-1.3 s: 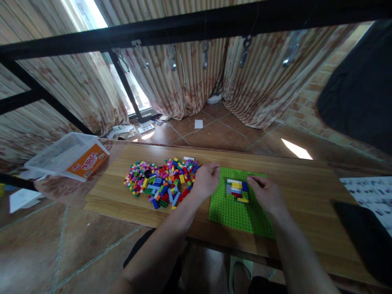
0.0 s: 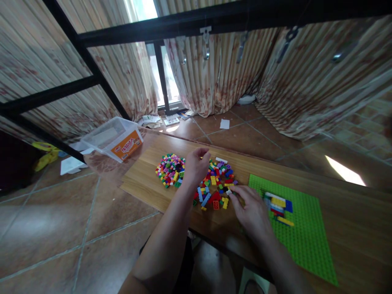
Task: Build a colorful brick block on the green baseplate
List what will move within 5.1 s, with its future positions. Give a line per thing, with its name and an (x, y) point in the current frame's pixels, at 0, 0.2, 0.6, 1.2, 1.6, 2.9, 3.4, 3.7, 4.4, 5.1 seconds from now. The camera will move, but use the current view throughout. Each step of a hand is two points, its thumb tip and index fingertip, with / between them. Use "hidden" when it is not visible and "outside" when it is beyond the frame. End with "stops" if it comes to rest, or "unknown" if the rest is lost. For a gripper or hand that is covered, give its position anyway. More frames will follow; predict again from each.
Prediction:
orange brick: hidden hidden hidden hidden hidden (219, 160) (217, 159) (225, 159) (266, 196) (290, 204)
left hand: (210, 154)/(211, 151) (200, 149)/(200, 145) (187, 146)/(188, 142) (181, 145)/(183, 142) (177, 143)/(178, 140) (195, 156)/(199, 150) (200, 166)/(211, 167) (197, 164)/(207, 162) (270, 195)/(269, 197) (260, 193)/(261, 190)
right hand: (231, 194)/(228, 189) (221, 188)/(218, 181) (210, 185)/(207, 176) (211, 185)/(211, 186) (205, 176)/(203, 174) (219, 156)/(217, 158) (218, 155)/(216, 158) (227, 155)/(226, 156) (271, 199)/(264, 193) (299, 208)/(292, 202)

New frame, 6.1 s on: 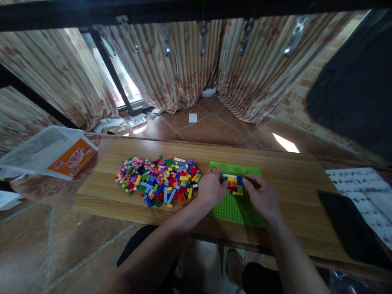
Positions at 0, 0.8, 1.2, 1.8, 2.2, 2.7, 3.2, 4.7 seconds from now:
green brick: hidden hidden hidden hidden hidden (168, 160) (224, 180) (232, 189)
left hand: (225, 182)/(221, 174) (229, 181)/(223, 175) (230, 182)/(223, 175) (167, 151)/(171, 147) (164, 161)/(168, 156) (168, 163)/(170, 161) (222, 177)/(224, 184) (227, 190)/(230, 190)
right hand: (243, 179)/(243, 177) (236, 180)/(240, 176) (236, 180)/(239, 176) (248, 174)/(247, 177) (246, 174)/(245, 177) (247, 173)/(246, 175) (239, 175)/(237, 173) (238, 186)/(237, 186)

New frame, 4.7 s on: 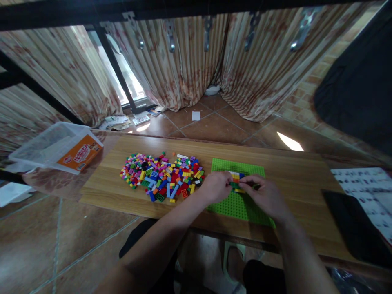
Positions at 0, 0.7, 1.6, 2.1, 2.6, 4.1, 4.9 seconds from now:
yellow brick: (192, 189) (192, 189) (192, 189) (192, 189) (192, 189) (226, 186) (228, 188)
left hand: (229, 187)/(232, 187) (230, 187)/(232, 187) (223, 174)/(225, 180) (171, 139)/(174, 144) (148, 138)/(151, 141) (224, 184)/(224, 190) (224, 186)/(223, 193)
right hand: (240, 183)/(239, 183) (237, 183)/(242, 183) (242, 178)/(248, 185) (199, 197)/(196, 199) (199, 190)/(197, 190) (225, 188)/(223, 181) (232, 189)/(231, 190)

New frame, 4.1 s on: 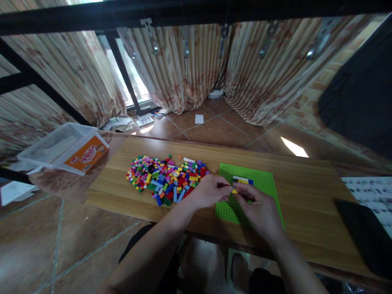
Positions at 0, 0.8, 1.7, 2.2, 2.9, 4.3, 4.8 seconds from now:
left hand: (234, 190)/(233, 196) (232, 191)/(232, 198) (235, 191)/(231, 195) (235, 191)/(231, 194) (187, 165)/(191, 169) (190, 189)/(200, 184) (206, 181)/(211, 181)
right hand: (235, 193)/(232, 186) (241, 195)/(239, 196) (242, 190)/(251, 185) (241, 190)/(249, 185) (259, 180)/(257, 181) (237, 182)/(234, 180) (263, 175)/(260, 174)

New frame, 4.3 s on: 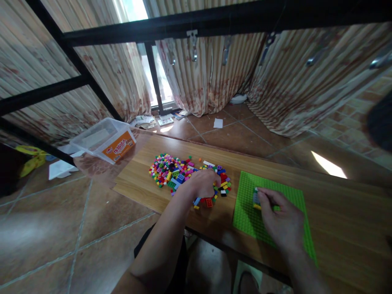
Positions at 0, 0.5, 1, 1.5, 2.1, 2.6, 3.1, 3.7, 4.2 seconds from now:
small red brick: hidden (228, 183) (263, 191) (265, 194) (262, 195) stops
left hand: (209, 191)/(219, 189) (228, 187)/(232, 188) (259, 195)/(264, 196) (263, 195)/(263, 198) (261, 195)/(256, 198) (258, 194)/(256, 198) (260, 195)/(257, 196) (259, 195)/(258, 196) (259, 195)/(254, 198)
right hand: (262, 194)/(258, 191) (294, 191)/(291, 189) (286, 191)/(280, 191) (287, 194)/(279, 192) (282, 193)/(275, 193) (280, 193)/(273, 194) stops

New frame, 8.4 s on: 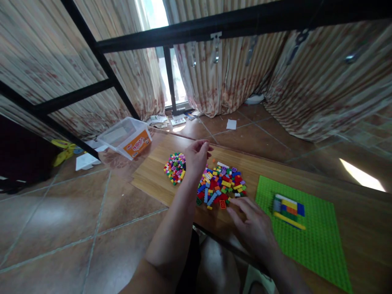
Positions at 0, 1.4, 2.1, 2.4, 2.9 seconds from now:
small orange brick: hidden (277, 193) (278, 205) stops
left hand: (209, 143)/(210, 143) (275, 193)/(277, 201) (276, 202)/(273, 210) (277, 201)/(268, 207) (280, 202)/(266, 207)
right hand: (230, 208)/(228, 202) (280, 194)/(275, 189) (312, 202)/(304, 201) (306, 203)/(301, 202) (302, 204)/(298, 201)

